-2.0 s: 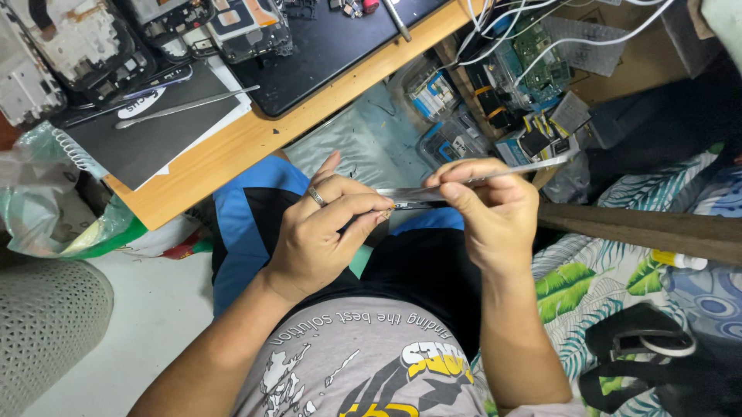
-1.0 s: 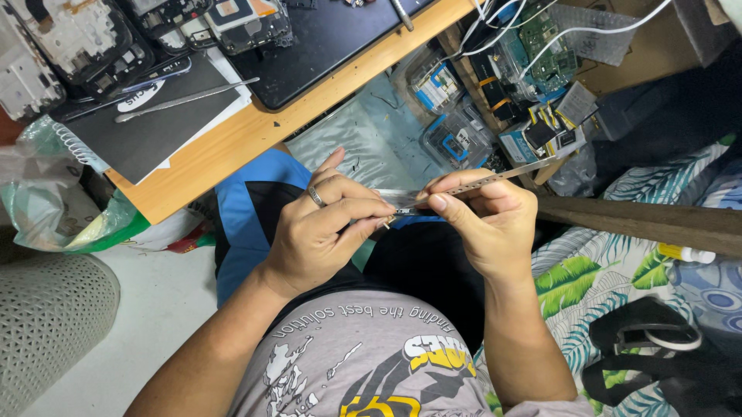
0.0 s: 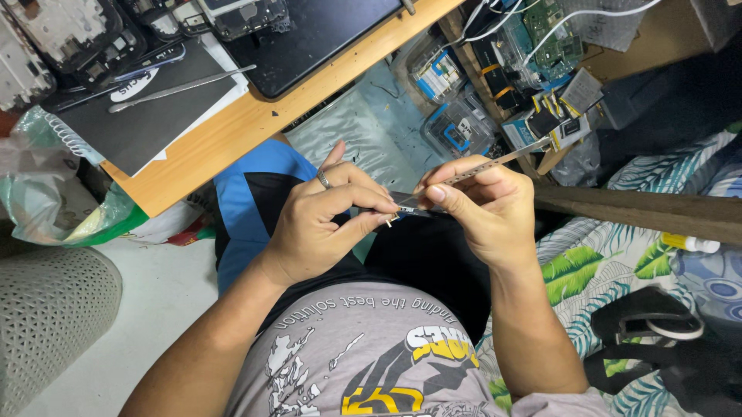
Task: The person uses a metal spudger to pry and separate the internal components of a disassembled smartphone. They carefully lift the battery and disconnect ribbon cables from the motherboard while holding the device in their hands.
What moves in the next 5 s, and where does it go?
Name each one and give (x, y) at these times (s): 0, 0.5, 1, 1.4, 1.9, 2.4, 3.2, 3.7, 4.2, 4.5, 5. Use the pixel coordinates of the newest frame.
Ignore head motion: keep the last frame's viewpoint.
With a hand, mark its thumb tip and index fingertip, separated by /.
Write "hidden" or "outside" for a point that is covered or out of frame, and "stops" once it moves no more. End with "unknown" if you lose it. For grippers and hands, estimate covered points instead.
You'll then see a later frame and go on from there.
metal spudger with perforated handle: (478, 169) (471, 168) (467, 167) (472, 167) (474, 168) (479, 169) (495, 197) (497, 213) (488, 180) (493, 186) (498, 187)
left hand: (384, 216)/(384, 213) (386, 207)/(381, 207) (389, 208)/(383, 209) (390, 208)/(387, 209) (393, 208)/(389, 208) (392, 207)/(388, 206) (391, 206)/(387, 202) (394, 207)/(390, 204) (394, 206)/(391, 202) (391, 205)/(388, 201) (392, 208)/(390, 195)
right hand: (434, 191)/(435, 181) (431, 189)/(433, 181) (434, 188)/(433, 184) (436, 189)/(437, 185) (439, 190)/(438, 185) (439, 190)/(439, 185) (439, 201)/(442, 200) (440, 207)/(444, 206) (440, 196)/(441, 190) (447, 195)/(447, 189) (449, 193)/(450, 188)

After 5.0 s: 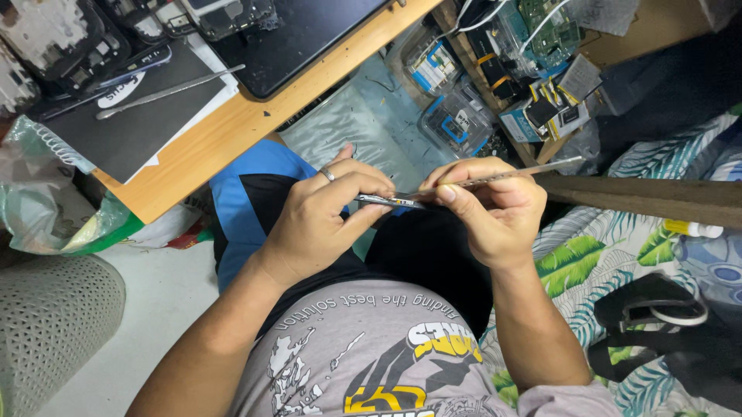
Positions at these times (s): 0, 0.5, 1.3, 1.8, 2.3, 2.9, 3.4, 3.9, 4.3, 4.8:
disassembled smartphone frame: (390, 199) (392, 149) (398, 125) (398, 133) (395, 141) (396, 144) (397, 144) (399, 147) (402, 149) (405, 152)
metal spudger with perforated handle: (493, 178) (493, 175) (492, 179) (490, 173) (486, 140) (481, 140) (488, 174) (474, 205) (494, 168) (490, 151)
left hand: (386, 204)/(383, 190) (381, 179)/(372, 177) (384, 160)/(380, 167) (385, 162)/(380, 166) (384, 165)/(377, 166) (384, 167)/(375, 165) (384, 169)/(374, 164) (387, 173)/(375, 168) (389, 171)/(379, 171) (391, 176)/(380, 174)
right hand: (444, 187)/(445, 181) (446, 173)/(448, 167) (439, 168)/(446, 159) (434, 163)/(439, 156) (435, 151)/(437, 145) (435, 149)/(436, 143) (433, 160)/(437, 154) (428, 167)/(438, 164) (438, 164)/(440, 157) (440, 161)/(439, 154)

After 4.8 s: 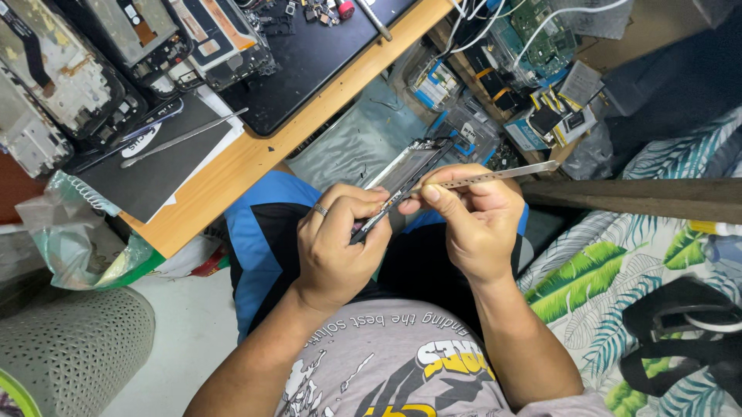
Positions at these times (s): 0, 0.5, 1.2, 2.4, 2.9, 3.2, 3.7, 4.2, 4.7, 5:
disassembled smartphone frame: (395, 185) (396, 186) (388, 168) (323, 179) (331, 181) (329, 184) (328, 188) (331, 193) (336, 191) (339, 189)
metal spudger with perforated handle: (478, 178) (473, 178) (451, 180) (466, 200) (446, 224) (441, 227) (436, 240) (440, 249) (432, 253) (427, 247)
left hand: (384, 208)/(372, 208) (384, 211)/(371, 212) (379, 200)/(375, 198) (335, 181)/(343, 146) (339, 184)/(343, 155) (339, 187)/(346, 158) (337, 193)/(350, 171) (339, 199)/(354, 179) (344, 196)/(355, 178) (346, 191)/(357, 173)
right hand: (430, 190)/(429, 184) (431, 190)/(428, 186) (437, 187)/(433, 191) (424, 192)/(424, 181) (402, 194)/(410, 185) (398, 195)/(405, 188) (392, 212)/(400, 206) (396, 223)/(406, 216) (391, 223)/(399, 216) (388, 215)/(397, 209)

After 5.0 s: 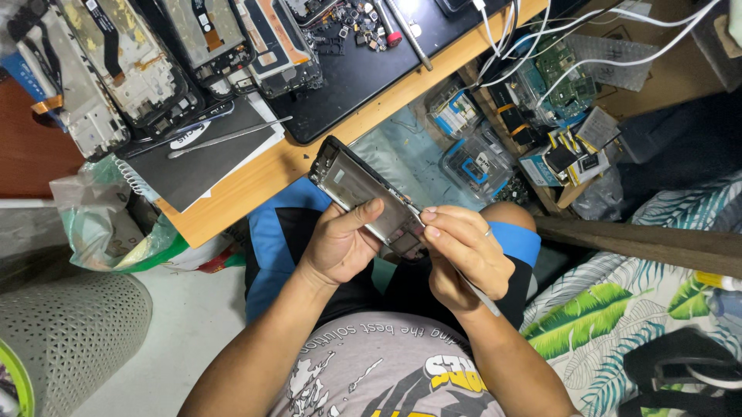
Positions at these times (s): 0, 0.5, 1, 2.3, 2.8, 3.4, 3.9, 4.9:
left hand: (376, 203)/(387, 186) (378, 204)/(390, 185) (379, 207)/(390, 192) (375, 212)/(383, 198) (377, 216)/(388, 204) (376, 214)/(390, 204) (375, 212)/(383, 195) (377, 211)/(383, 184)

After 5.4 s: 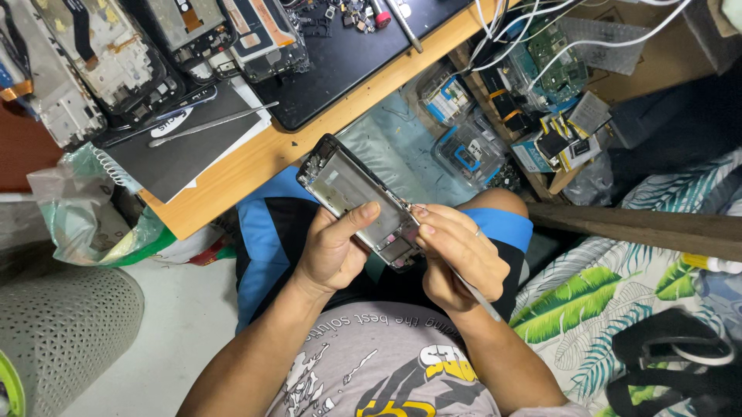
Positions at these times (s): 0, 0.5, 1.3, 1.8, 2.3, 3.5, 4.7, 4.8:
disassembled smartphone frame: (359, 202) (359, 200) (357, 199) (353, 200) (350, 198) (351, 179) (355, 185) (355, 184)
metal spudger with perforated handle: (453, 270) (455, 266) (450, 272) (446, 274) (430, 273) (432, 276) stops
left hand: (373, 205)/(380, 181) (368, 206)/(376, 181) (369, 207)/(379, 183) (366, 207)/(374, 183) (365, 206)/(370, 179) (358, 191)/(365, 173) (356, 185)/(376, 173) (356, 185)/(376, 170)
right hand: (420, 226)/(427, 221) (415, 227)/(425, 222) (415, 229)/(423, 224) (410, 228)/(419, 224) (408, 225)/(411, 223) (405, 228)/(408, 227) (411, 226)/(414, 227) (411, 224)/(414, 225)

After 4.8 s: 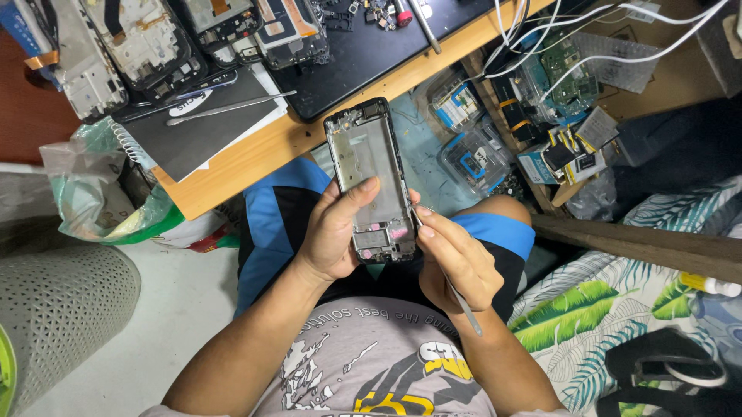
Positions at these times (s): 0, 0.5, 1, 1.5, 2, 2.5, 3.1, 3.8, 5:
disassembled smartphone frame: (370, 181) (373, 183) (375, 183) (376, 184) (374, 184) (376, 186) (379, 188) (379, 188) (382, 193)
metal spudger with perforated handle: (446, 276) (447, 271) (494, 260) (472, 239) (461, 228) (466, 254) (463, 260) (463, 253) hidden
left hand: (371, 181)/(391, 167) (375, 184)/(395, 172) (375, 182)/(393, 166) (380, 187)/(388, 165) (379, 188)/(386, 168) (381, 191)/(388, 171) (381, 192)/(391, 173) (383, 191)/(395, 175) (380, 188)/(403, 186)
right hand: (424, 223)/(429, 223) (433, 219)/(430, 215) (471, 218)/(469, 213) (423, 224)/(432, 192) (418, 216)/(422, 197) (424, 210)/(426, 202) (425, 208)/(430, 204) (426, 208)/(428, 205) (516, 199)/(480, 191)

